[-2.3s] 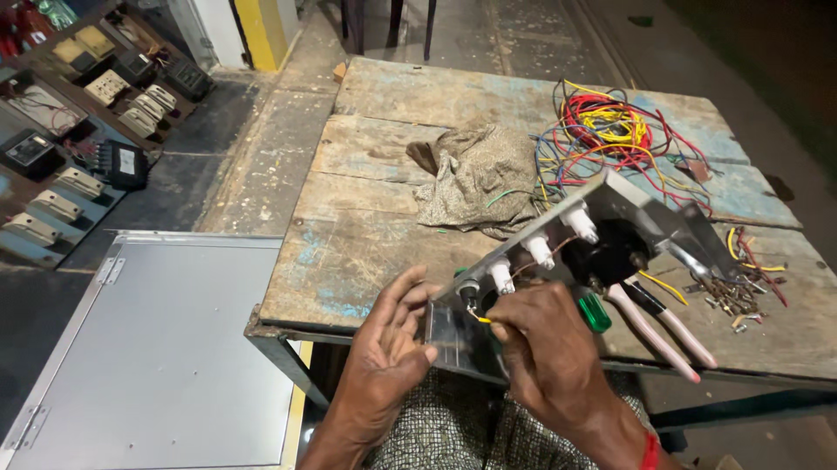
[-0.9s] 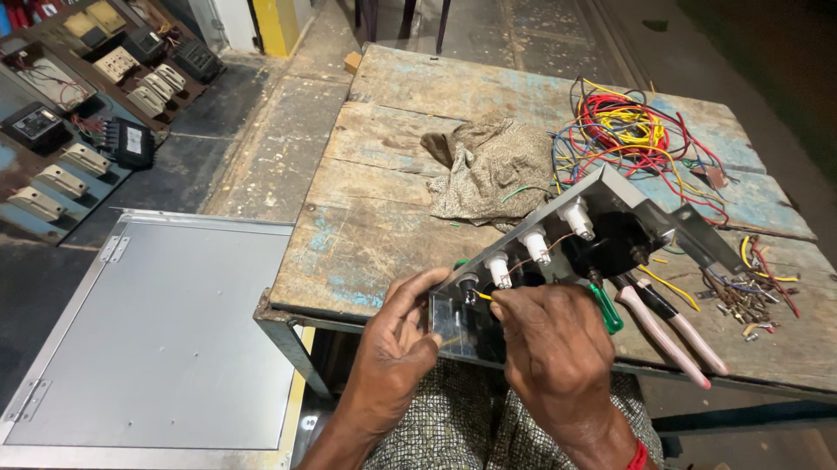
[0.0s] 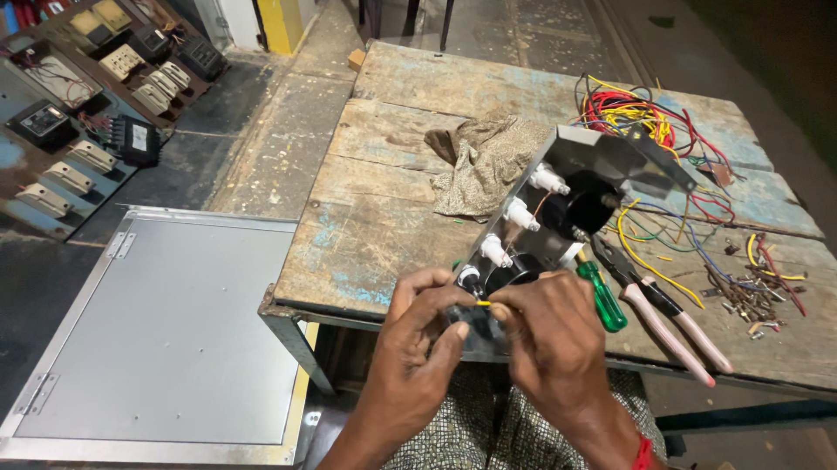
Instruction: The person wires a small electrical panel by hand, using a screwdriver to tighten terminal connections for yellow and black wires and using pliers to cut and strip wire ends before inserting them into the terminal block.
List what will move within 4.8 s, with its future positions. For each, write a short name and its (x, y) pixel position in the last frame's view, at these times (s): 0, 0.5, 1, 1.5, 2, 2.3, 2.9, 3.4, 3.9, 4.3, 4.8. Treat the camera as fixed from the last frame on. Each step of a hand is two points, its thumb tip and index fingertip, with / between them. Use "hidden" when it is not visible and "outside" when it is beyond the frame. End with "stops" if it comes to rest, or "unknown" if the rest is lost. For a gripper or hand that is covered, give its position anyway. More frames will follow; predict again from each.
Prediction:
metal panel with round meters and white lamp holders: (543, 242) (557, 250) (558, 258) (561, 264) (560, 261) (563, 262) (567, 265) stops
short yellow wire: (483, 303) (478, 320) (475, 325) (490, 309) stops
left hand: (466, 334)/(476, 308) (464, 335)/(466, 314) (469, 331)/(466, 330) (456, 330)/(452, 306) (459, 330)/(456, 285) (459, 331)/(457, 284) (463, 333)/(464, 284) (466, 337)/(466, 284) (465, 341)/(485, 304) stops
right hand: (488, 308)/(499, 300) (487, 322)/(497, 312) (485, 333)/(490, 315) (500, 320)/(504, 305) (504, 316)/(505, 301) (505, 321)/(506, 304) (506, 322)/(503, 306) (509, 326)/(505, 312) (503, 329)/(502, 312) (504, 318)/(508, 309) (501, 319)/(507, 307)

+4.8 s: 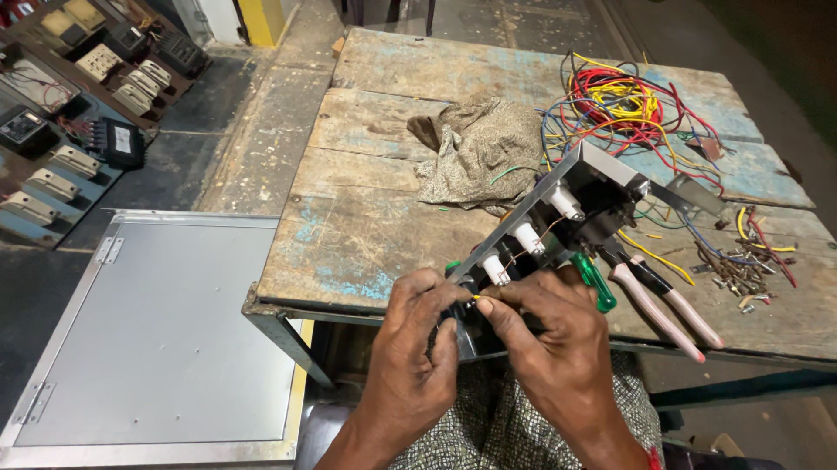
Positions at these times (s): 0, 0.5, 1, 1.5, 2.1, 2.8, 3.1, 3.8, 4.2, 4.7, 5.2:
metal panel with round meters and white lamp holders: (552, 249) (556, 250) (562, 249) (571, 252) (566, 248) (571, 251) (573, 252) (572, 247) (569, 244) (520, 224) (464, 229)
short yellow wire: (477, 296) (478, 295) (483, 294) (488, 293) (485, 294) (487, 294) (489, 296) (490, 296) (493, 292) (513, 291) (498, 267)
left hand: (448, 327)/(464, 290) (452, 327)/(467, 286) (460, 327)/(460, 270) (465, 326)/(465, 269) (463, 323)/(464, 263) (464, 326)/(466, 265) (468, 326)/(472, 265) (467, 324)/(471, 261) (463, 321)/(471, 257) (435, 312)/(436, 254) (409, 282)/(406, 255)
right hand: (484, 307)/(491, 295) (488, 304)/(492, 293) (491, 301)/(497, 293) (492, 301)/(497, 286) (492, 304)/(496, 290) (494, 306)/(497, 292) (494, 306)/(497, 292) (496, 304)/(498, 292) (497, 301)/(498, 293) (531, 282)/(527, 271) (521, 253)/(515, 241)

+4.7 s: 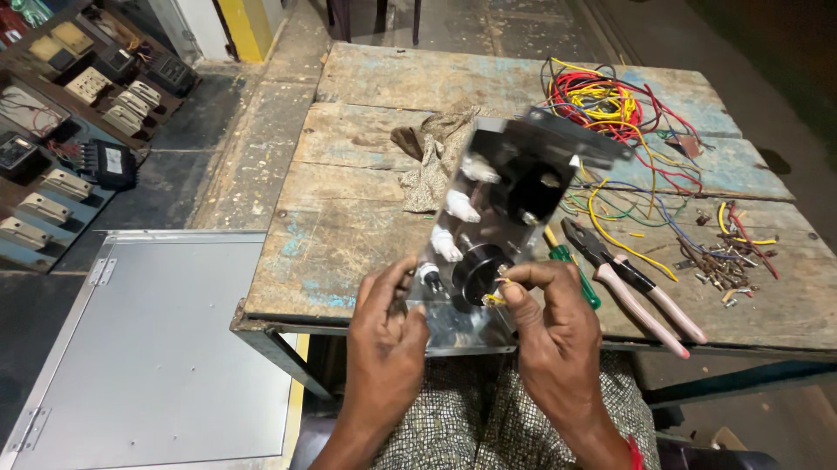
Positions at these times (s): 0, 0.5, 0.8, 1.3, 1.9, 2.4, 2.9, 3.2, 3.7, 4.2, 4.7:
metal panel with round meters and white lamp holders: (497, 228) (446, 235) (451, 224) stops
pink-handled pliers: (626, 279) (626, 279) (626, 279) (626, 279) (626, 279) (626, 279) (626, 279) (623, 270) (652, 267) (609, 311) (599, 311)
short yellow wire: (493, 295) (480, 272) (480, 272) (501, 273) (526, 273) (527, 273) (527, 275) (525, 269) (524, 269) (524, 278) (523, 284)
left hand: (420, 319)/(419, 261) (395, 290)/(392, 263) (388, 262)/(374, 250) (494, 282)/(502, 277) (512, 269)/(512, 269) (500, 275)/(512, 275) (498, 279)/(513, 277) (510, 274)/(522, 268) (511, 275)/(521, 269) (499, 284)/(518, 280) (491, 295)/(515, 284)
right hand: (509, 285)/(506, 274) (500, 257)/(495, 245) (497, 263)/(496, 248) (519, 283)/(519, 267) (540, 290)/(543, 269) (558, 290)/(551, 265) (542, 272)/(542, 291) (606, 300)/(641, 262) (670, 275)/(633, 281) (653, 365)/(639, 288) (653, 356)/(647, 297)

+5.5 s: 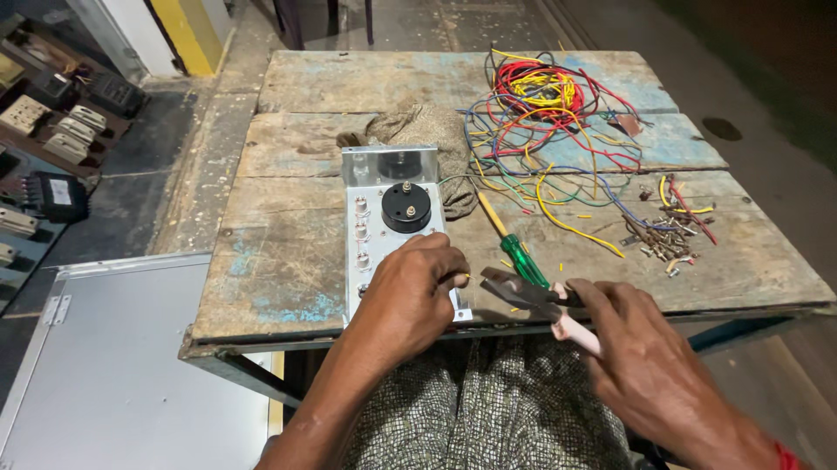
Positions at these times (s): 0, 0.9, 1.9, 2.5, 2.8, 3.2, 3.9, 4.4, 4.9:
pink-handled pliers: (547, 305) (548, 330) (559, 361) (534, 323) (540, 357) (539, 328) (539, 365) (535, 325) (522, 332)
right hand: (594, 358)/(575, 274) (566, 399)/(547, 357) (579, 415)/(533, 376) (566, 373)/(563, 305) (565, 412)/(516, 382) (560, 385)/(555, 312) (568, 406)/(525, 381) (564, 376)/(565, 299) (550, 395)/(541, 338)

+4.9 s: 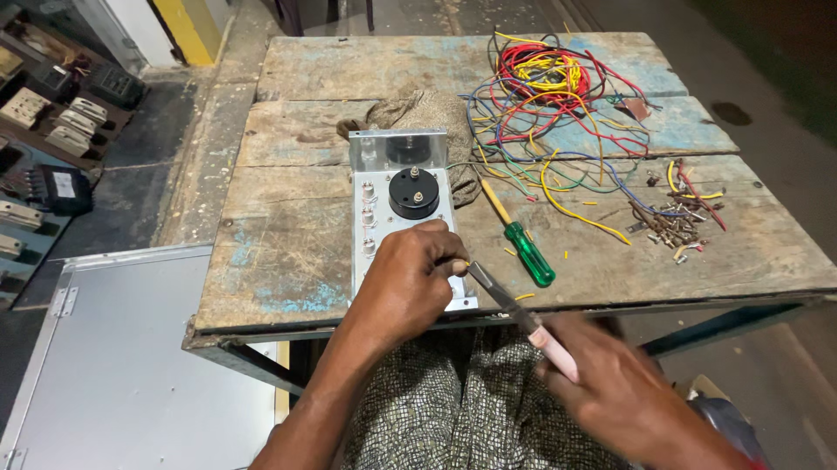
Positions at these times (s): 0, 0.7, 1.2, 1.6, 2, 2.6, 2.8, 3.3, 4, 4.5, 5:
metal panel with round meters and white lamp holders: (405, 214) (405, 214) (405, 214) (405, 214) (405, 214) (405, 214) (399, 227) (409, 225) (479, 229) (507, 243) (512, 250)
pink-handled pliers: (526, 321) (607, 253) stops
short yellow wire: (464, 264) (467, 254) (440, 242) (419, 233) (399, 224) (373, 235) (369, 241) (382, 247) (427, 271) (435, 283) (433, 291)
left hand: (454, 266)/(464, 260) (464, 262)/(465, 256) (436, 226)/(432, 217) (396, 219)/(403, 217) (382, 210)/(384, 212) (352, 274)/(343, 284) (362, 275)/(356, 285) (380, 279)/(380, 260) (401, 276)/(417, 242) (406, 285)/(411, 248) (410, 293)/(414, 255)
right hand: (555, 384)/(546, 327) (606, 296)/(622, 288) (540, 249)/(541, 228) (408, 240)/(400, 227) (406, 236)/(400, 229) (392, 246)/(371, 228) (391, 247)/(373, 235) (403, 250)/(388, 242) (456, 281)/(437, 260) (462, 304)/(445, 277) (461, 310)/(444, 285)

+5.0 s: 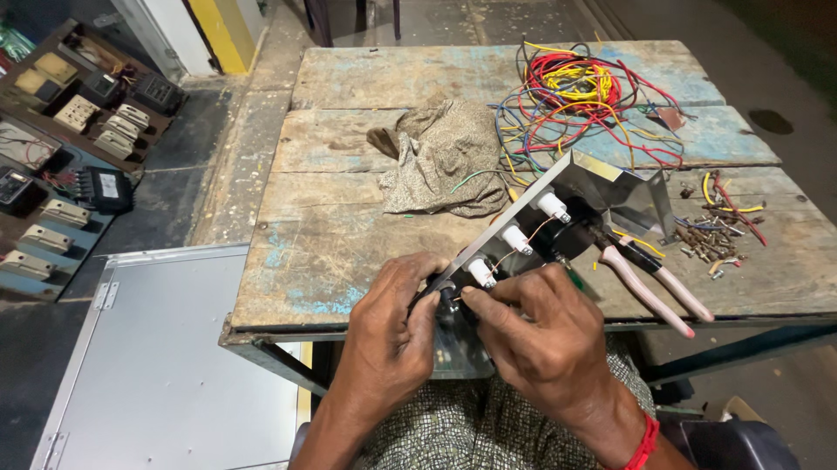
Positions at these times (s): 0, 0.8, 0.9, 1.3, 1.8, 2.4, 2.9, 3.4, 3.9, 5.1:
metal panel with round meters and white lamp holders: (540, 260) (545, 262) (545, 262) (545, 265) (549, 264) (556, 269) stops
left hand: (435, 298)/(441, 262) (436, 300)/(442, 266) (436, 301)/(442, 265) (446, 300)/(446, 266) (457, 303)/(447, 266) (449, 298)/(453, 268) stops

